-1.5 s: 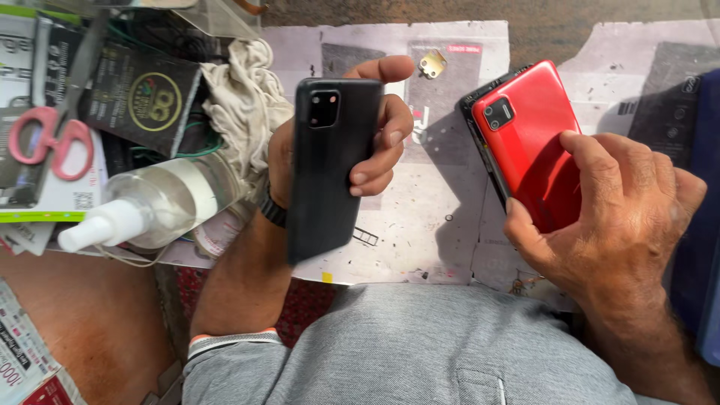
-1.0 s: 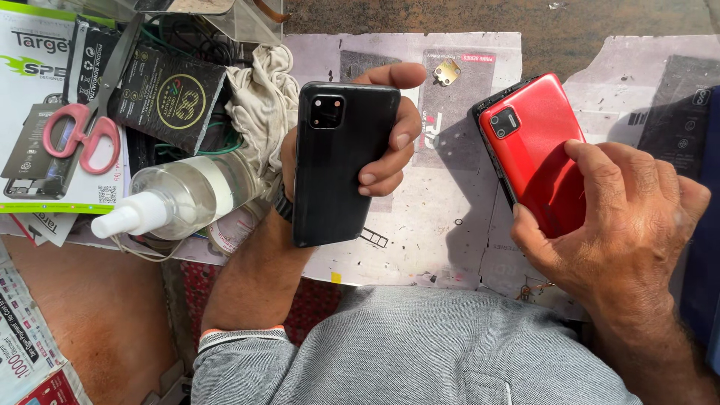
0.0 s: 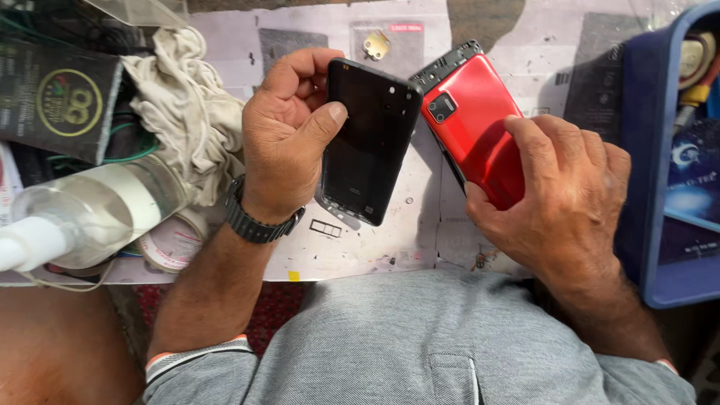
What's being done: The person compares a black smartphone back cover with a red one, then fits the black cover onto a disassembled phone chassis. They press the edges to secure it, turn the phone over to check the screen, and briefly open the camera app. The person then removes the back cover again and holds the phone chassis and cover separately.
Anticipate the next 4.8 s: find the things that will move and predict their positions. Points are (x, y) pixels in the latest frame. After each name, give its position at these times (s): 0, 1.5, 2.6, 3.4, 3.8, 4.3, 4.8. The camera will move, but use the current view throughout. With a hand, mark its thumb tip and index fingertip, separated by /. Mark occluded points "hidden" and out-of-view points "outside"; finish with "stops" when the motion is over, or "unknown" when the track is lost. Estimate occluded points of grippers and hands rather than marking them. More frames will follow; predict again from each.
black phone back cover: (367, 141) (463, 103) (420, 113) (319, 99) (317, 94) (318, 91) (342, 96)
red phone back cover: (481, 133) (512, 202) (512, 202) (491, 120) (545, 105) (537, 101) (518, 103)
left hand: (343, 109)/(338, 63) (348, 112)/(327, 74) (397, 155)/(399, 101) (294, 127)/(288, 82) (295, 124)/(282, 65) (292, 120)/(284, 59) (322, 124)/(318, 79)
right hand: (477, 182)/(512, 120) (462, 169)/(528, 117) (420, 198)/(498, 128) (477, 167)/(529, 111) (510, 156)/(589, 89) (504, 151)/(575, 87) (494, 152)/(556, 89)

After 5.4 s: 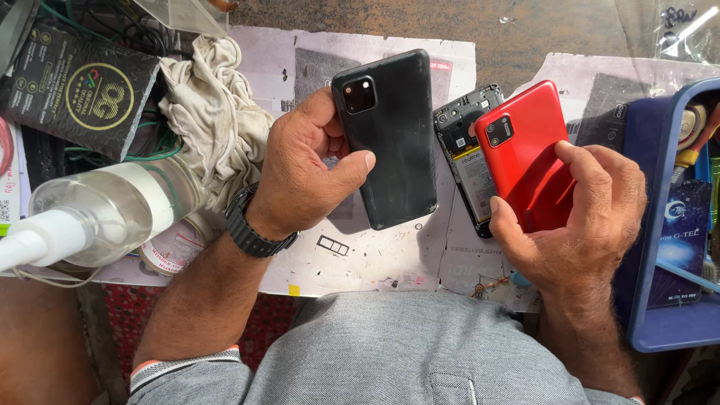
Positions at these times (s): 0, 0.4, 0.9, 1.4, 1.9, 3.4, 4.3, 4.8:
black phone back cover: (390, 137) (389, 139) (379, 158) (363, 136) (357, 127) (363, 144) (387, 149) (384, 153)
red phone back cover: (531, 158) (528, 157) (515, 162) stops
left hand: (366, 158)/(371, 110) (364, 160)/(372, 111) (344, 160)/(383, 125) (398, 194)/(366, 130) (410, 171)/(330, 115) (315, 125)/(359, 66) (338, 144)/(372, 93) (338, 147)/(370, 92)
right hand: (501, 198)/(562, 148) (500, 197)/(559, 148) (490, 200)/(544, 150) (494, 204)/(550, 154) (490, 198)/(546, 153) (495, 204)/(552, 149) (486, 207)/(546, 157) (488, 206)/(549, 157)

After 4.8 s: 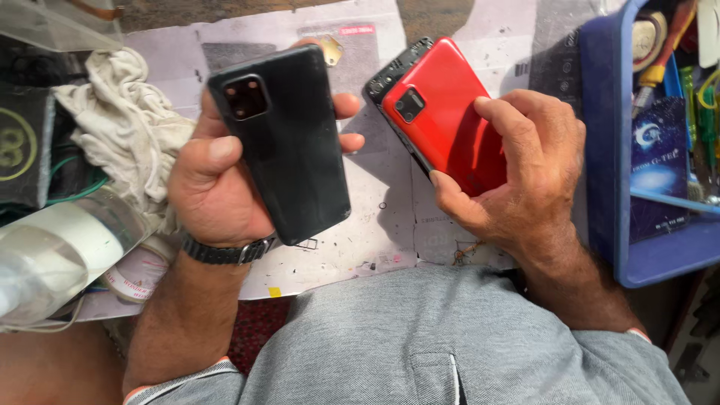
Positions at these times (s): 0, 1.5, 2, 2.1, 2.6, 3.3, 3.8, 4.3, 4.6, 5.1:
black phone back cover: (287, 144) (287, 153) (297, 164) (296, 165) (298, 174) (299, 175) (299, 174) (295, 167) (290, 158) (285, 151)
red phone back cover: (452, 120) (485, 154) (503, 153) (504, 152) (507, 151) (518, 154) (521, 155) (531, 151) (543, 144) (545, 139)
left hand: (235, 148)/(246, 81) (233, 163)/(244, 97) (258, 169)/(252, 112) (264, 173)/(256, 116) (282, 189)/(279, 121) (280, 187)/(284, 121) (284, 188)/(285, 122) (275, 182)/(281, 110) (273, 175)/(278, 108) (265, 170)/(274, 103)
right hand: (438, 171)/(484, 108) (502, 219)/(479, 120) (580, 173)/(455, 135) (582, 175)/(458, 134) (593, 166)/(472, 132) (607, 163)/(500, 108) (614, 164)/(495, 122) (624, 168)/(498, 122) (641, 167)/(502, 117) (645, 169)/(499, 135)

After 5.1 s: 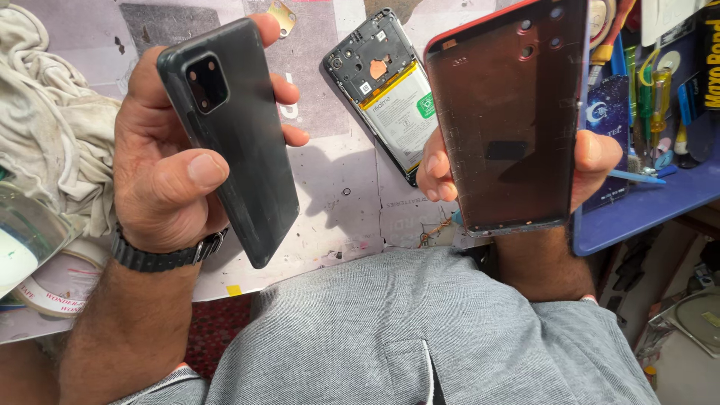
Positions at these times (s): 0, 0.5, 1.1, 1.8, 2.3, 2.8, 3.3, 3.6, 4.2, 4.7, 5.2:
black phone back cover: (236, 137) (242, 147) (242, 150) (237, 146) (235, 146) (234, 148) (233, 139) (227, 141) (227, 139) (218, 137) (195, 128)
red phone back cover: (507, 118) (496, 124) (484, 138) (484, 136) (485, 137) (486, 137) (432, 89) (421, 88) (402, 89) (392, 88) (390, 86)
left hand: (214, 161)/(219, 81) (217, 164)/(223, 92) (216, 165)/(221, 86) (210, 165)/(214, 84) (206, 165)/(216, 86) (204, 164)/(213, 88) (204, 158)/(213, 72) (199, 161)/(216, 77) (192, 161)/(223, 70) (176, 157)/(218, 57) (149, 149)/(200, 56)
right hand: (598, 145)/(463, 115) (585, 149)/(462, 96) (568, 148)/(464, 101) (571, 147)/(464, 100) (570, 150)/(461, 98) (573, 155)/(455, 108) (418, 149)/(465, 69) (411, 144)/(452, 73) (392, 146)/(429, 74) (386, 143)/(422, 80) (386, 143)/(418, 79)

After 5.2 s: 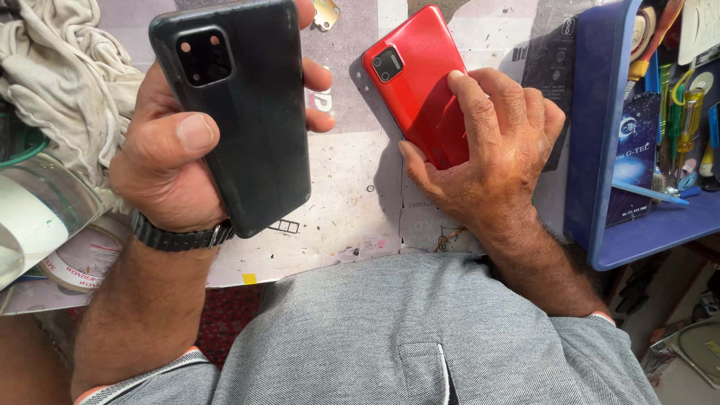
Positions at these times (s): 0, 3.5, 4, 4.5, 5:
black phone back cover: (245, 113) (247, 146) (243, 120) (250, 124) (253, 129)
red phone back cover: (425, 88) (459, 115) (446, 87) (443, 89) (440, 91)
left hand: (201, 130)/(257, 42) (204, 116)/(230, 86) (199, 122)/(268, 38) (207, 119)/(244, 26) (211, 118)/(254, 32)
right hand: (414, 145)/(457, 83) (439, 149)/(481, 87) (422, 139)/(471, 78) stops

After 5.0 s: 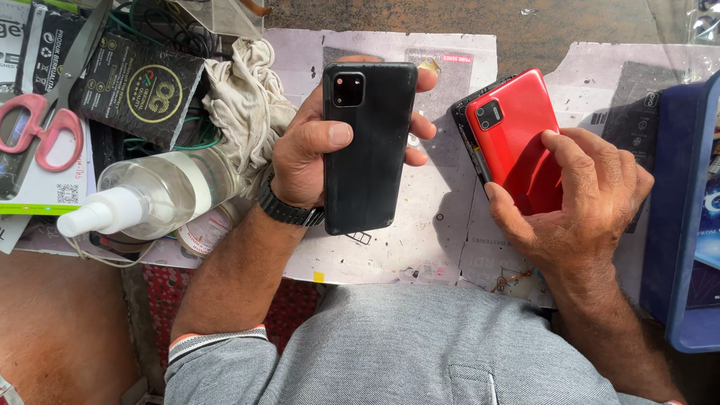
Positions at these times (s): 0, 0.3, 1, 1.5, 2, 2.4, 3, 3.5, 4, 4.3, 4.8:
black phone back cover: (366, 146) (366, 145) (365, 148) (353, 169) (380, 187) (402, 202) (408, 202) (410, 203) (412, 198) (401, 184) (402, 180)
red phone back cover: (520, 143) (518, 143) (518, 145) (522, 168) (525, 145) (525, 145) (525, 145) (525, 145) (525, 145) (526, 142) (514, 141)
left hand: (341, 133)/(382, 78) (339, 133)/(384, 78) (318, 103)/(386, 81) (301, 120)/(374, 140) unknown
right hand: (492, 183)/(549, 138) (490, 184)/(549, 136) (490, 185)/(548, 139) (504, 198)/(549, 155) (423, 249)/(436, 204) (444, 205)/(434, 178) (450, 201)/(437, 184) (454, 199)/(442, 180) (464, 192)/(478, 153) (499, 194)/(562, 143) (490, 191)/(546, 130)

